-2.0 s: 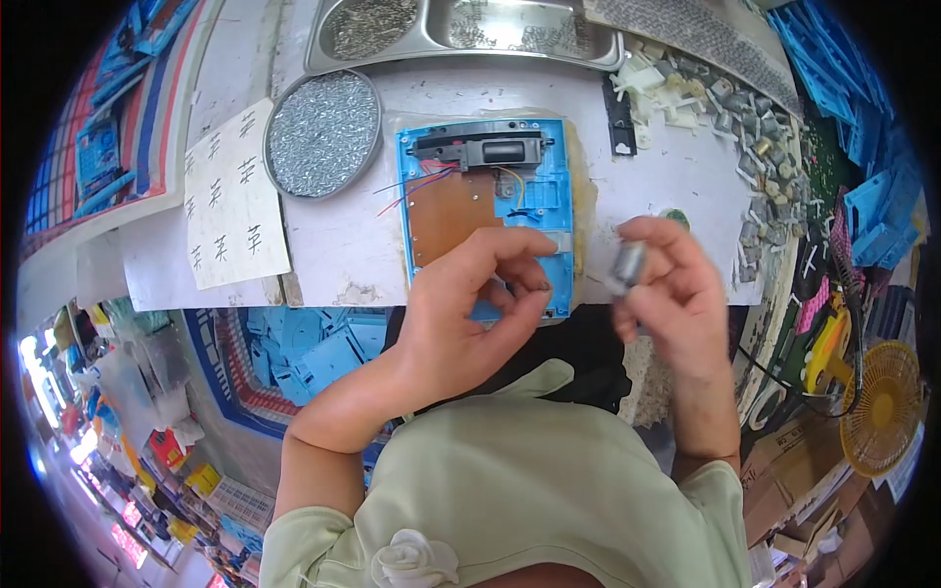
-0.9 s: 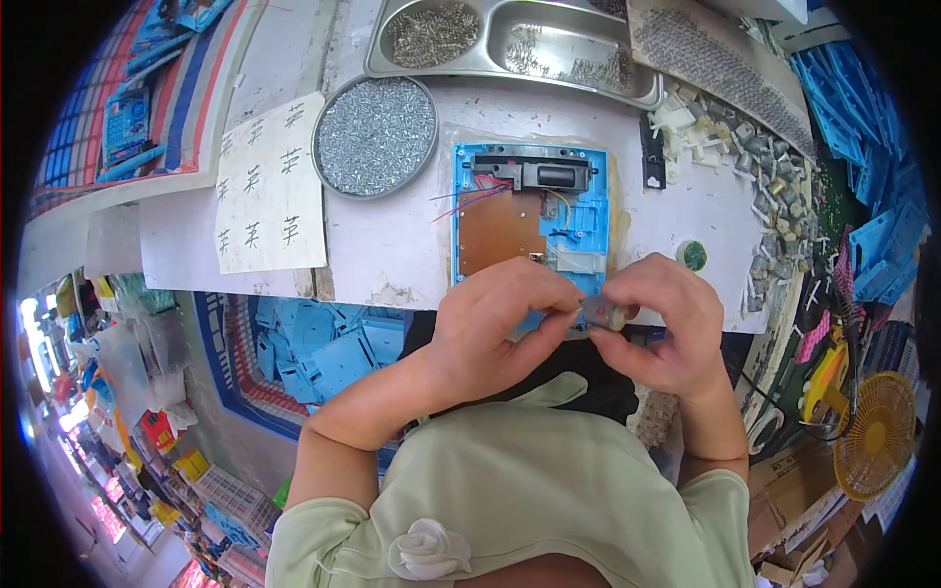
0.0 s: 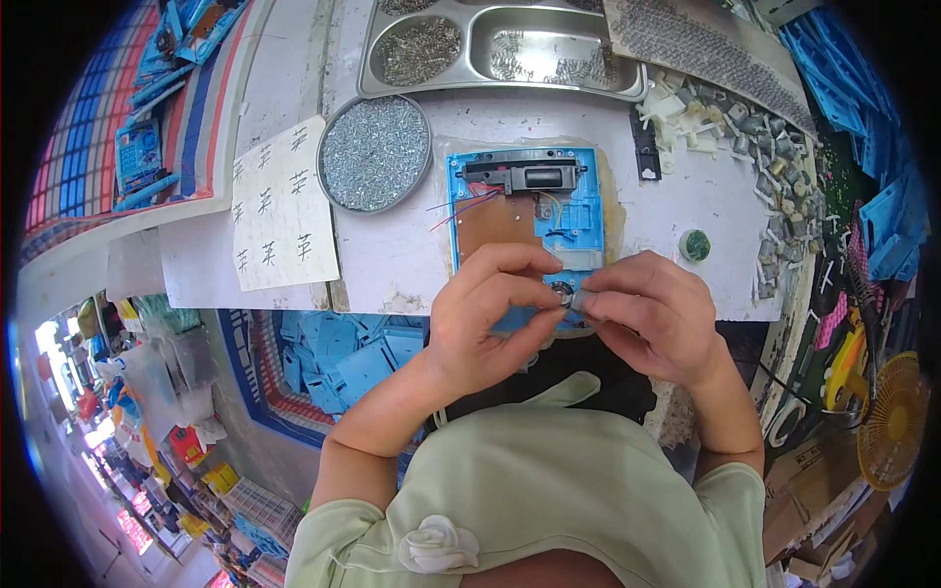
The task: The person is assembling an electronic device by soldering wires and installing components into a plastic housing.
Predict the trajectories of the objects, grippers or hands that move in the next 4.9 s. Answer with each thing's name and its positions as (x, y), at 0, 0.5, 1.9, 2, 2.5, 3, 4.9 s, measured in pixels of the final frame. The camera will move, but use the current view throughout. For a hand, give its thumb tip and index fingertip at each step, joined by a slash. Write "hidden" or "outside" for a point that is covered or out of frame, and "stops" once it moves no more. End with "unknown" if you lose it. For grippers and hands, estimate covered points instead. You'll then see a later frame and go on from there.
small silver motor: (582, 301) (643, 218) hidden hidden hidden hidden (583, 216)
black-handled soldering iron: (862, 294) (862, 294) (862, 294) (862, 294) (862, 294) (862, 294) (700, 315)
left hand: (548, 311)/(551, 292) (525, 236)/(554, 217) (490, 243)/(494, 225) (489, 242)/(490, 224) (453, 228)/(445, 200) (538, 216)/(549, 197) (555, 234)/(560, 223)
right hand: (591, 314)/(588, 298) (638, 240)/(643, 203) (517, 217)/(500, 197) (518, 223)/(507, 206) (565, 229)/(560, 215) (570, 215)/(581, 204) (674, 325)/(696, 294)

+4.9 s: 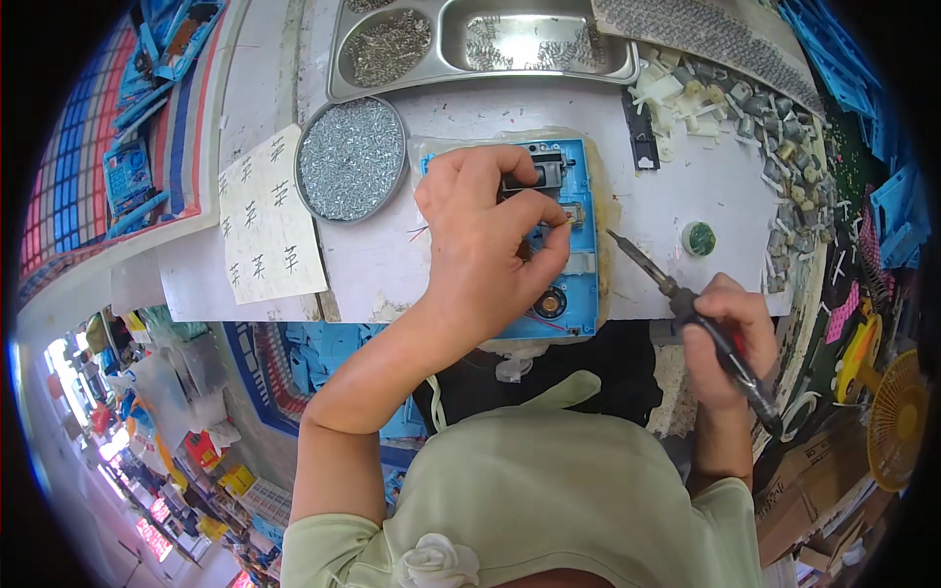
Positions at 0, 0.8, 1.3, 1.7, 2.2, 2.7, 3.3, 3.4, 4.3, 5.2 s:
black-handled soldering iron: (703, 326) (678, 312) (667, 324) (661, 321) (681, 323) (701, 314) (686, 299) (684, 295) (685, 302) (691, 303)
right hand: (676, 330)/(700, 297) (651, 320)/(672, 292) (645, 321)/(658, 308) (640, 315)/(652, 302) (655, 319)/(676, 303) (663, 322)/(684, 305) (650, 305)/(670, 289) stops

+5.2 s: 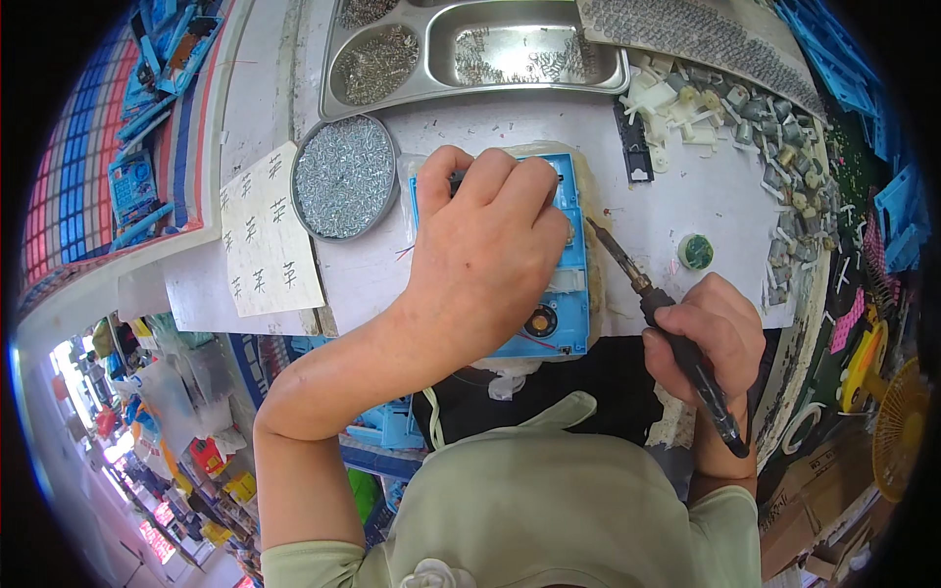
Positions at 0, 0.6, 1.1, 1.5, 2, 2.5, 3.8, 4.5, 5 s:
black-handled soldering iron: (672, 328) (684, 317) (670, 237) (521, 162) (527, 202) (637, 304) (622, 311) (624, 303) (616, 292)
thin red wire: hidden (444, 228) hidden hidden hidden (486, 222) stops
left hand: (533, 240)/(540, 235) (433, 259)/(425, 234) (491, 214)/(485, 197) (497, 219)/(493, 208) (488, 226)/(481, 219) (494, 229)/(481, 223) (491, 225)/(478, 222) stops
right hand: (646, 322)/(663, 308) (663, 315)/(683, 300) (626, 286)/(665, 215) (501, 207)/(469, 126) (514, 234)/(493, 173) (615, 304)/(626, 268) (600, 307)/(605, 278) (606, 302)/(607, 271) (597, 291)/(593, 260)

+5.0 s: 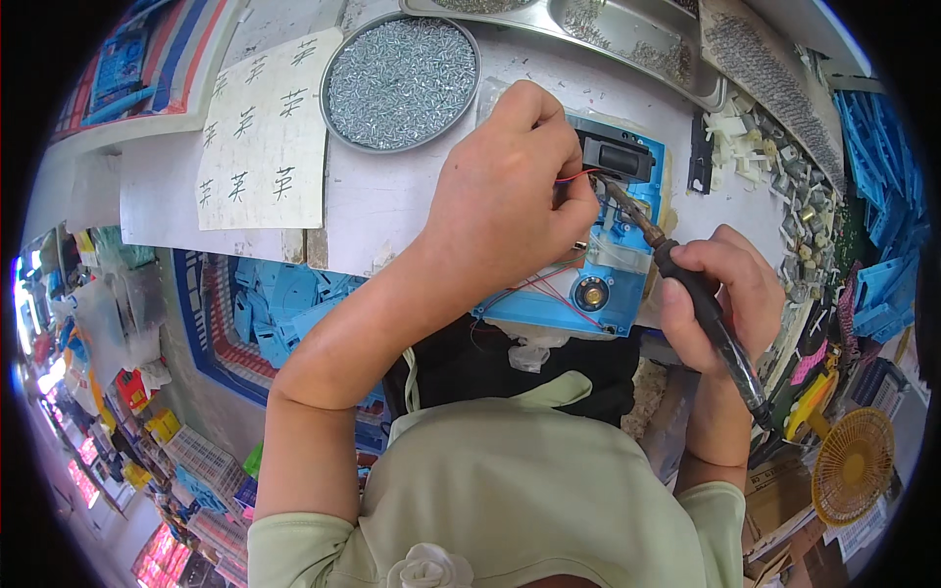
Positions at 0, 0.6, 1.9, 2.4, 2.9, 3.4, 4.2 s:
black-handled soldering iron: (691, 285) (690, 281) (727, 324) (762, 309) (687, 221) (734, 284) (738, 335)
left hand: (569, 178)/(561, 171) (569, 178)/(561, 171) (569, 180)/(556, 171) (606, 259)/(623, 244) (602, 240)/(603, 231) (568, 272)/(588, 262) (575, 273)/(590, 263)
right hand: (666, 280)/(681, 250) (665, 276)/(680, 249) (704, 324)/(734, 300) (740, 323)/(775, 290) (632, 252)/(662, 193) (669, 326)/(711, 275) (725, 348)/(740, 311)

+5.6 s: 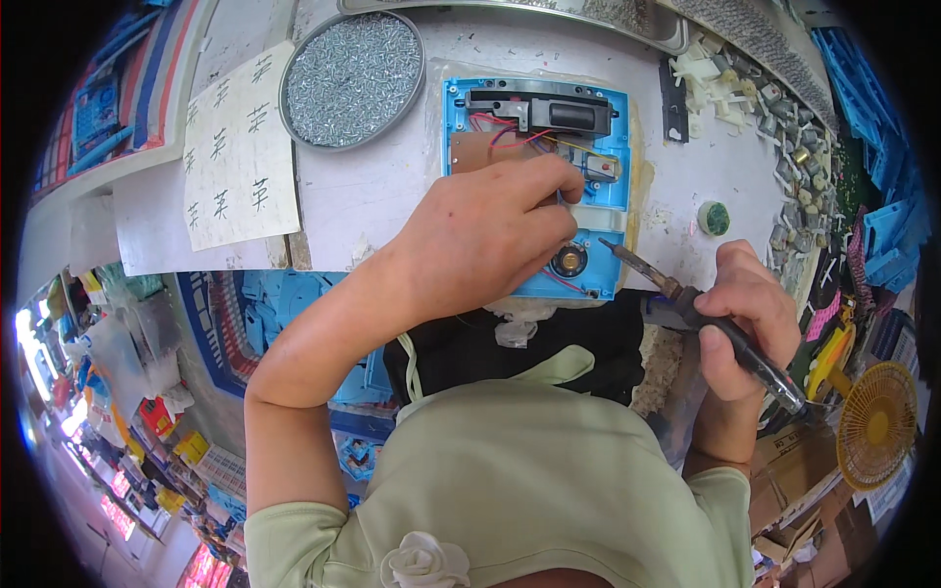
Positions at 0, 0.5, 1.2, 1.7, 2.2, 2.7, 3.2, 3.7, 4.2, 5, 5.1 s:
black-handled soldering iron: (710, 323) (699, 323) (730, 328) (857, 409) (864, 304) stops
left hand: (545, 242)/(560, 230) (550, 248)/(561, 237) (543, 253)/(551, 242) (538, 244)/(556, 232) (507, 247)/(544, 229) (546, 193)/(574, 174) (567, 198)/(596, 168) (563, 198)/(589, 171) (558, 199)/(584, 172) (586, 141)/(602, 123) (583, 137)/(606, 101)
right hand: (698, 331)/(706, 298) (679, 328)/(684, 300) (726, 347)/(736, 307) (864, 408)/(864, 405) (828, 327)/(827, 299) (610, 170)/(638, 176) (617, 171)/(642, 178) (607, 174)/(631, 173) (617, 164)/(630, 170) unknown

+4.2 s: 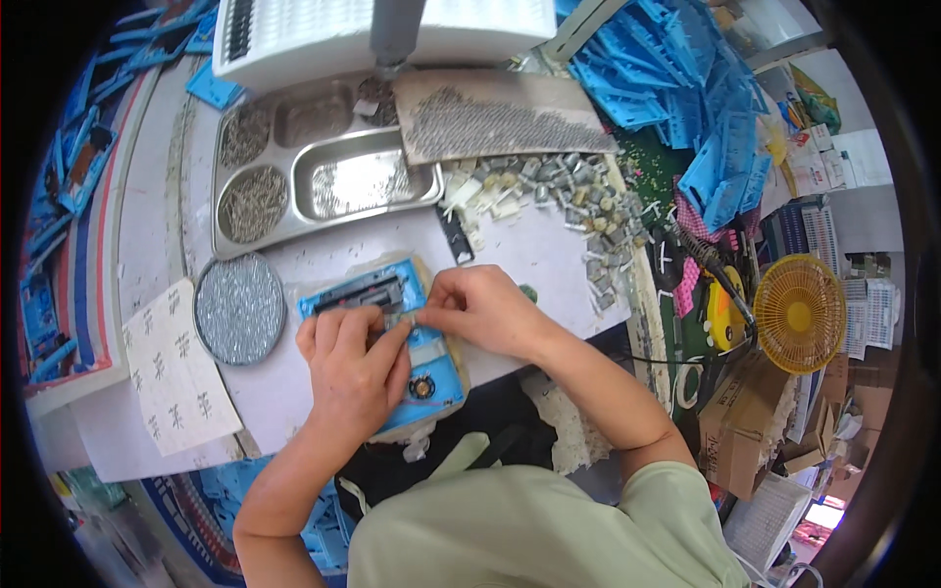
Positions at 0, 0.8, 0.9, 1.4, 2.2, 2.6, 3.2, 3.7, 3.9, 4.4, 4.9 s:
blue plastic cover panel: hidden hidden (701, 58) (337, 276) (385, 343) (386, 343) (389, 339) (380, 330) (376, 334) (384, 350) (384, 350)
left hand: (399, 351)/(404, 327) (399, 304)/(402, 288) (391, 307)/(392, 279) (303, 347)/(303, 316) (372, 406)/(312, 347) (367, 408)/(325, 362) (373, 437)/(331, 354) (379, 431)/(351, 416) (379, 435)/(352, 415) (247, 322)/(241, 316) (232, 313)/(226, 324)

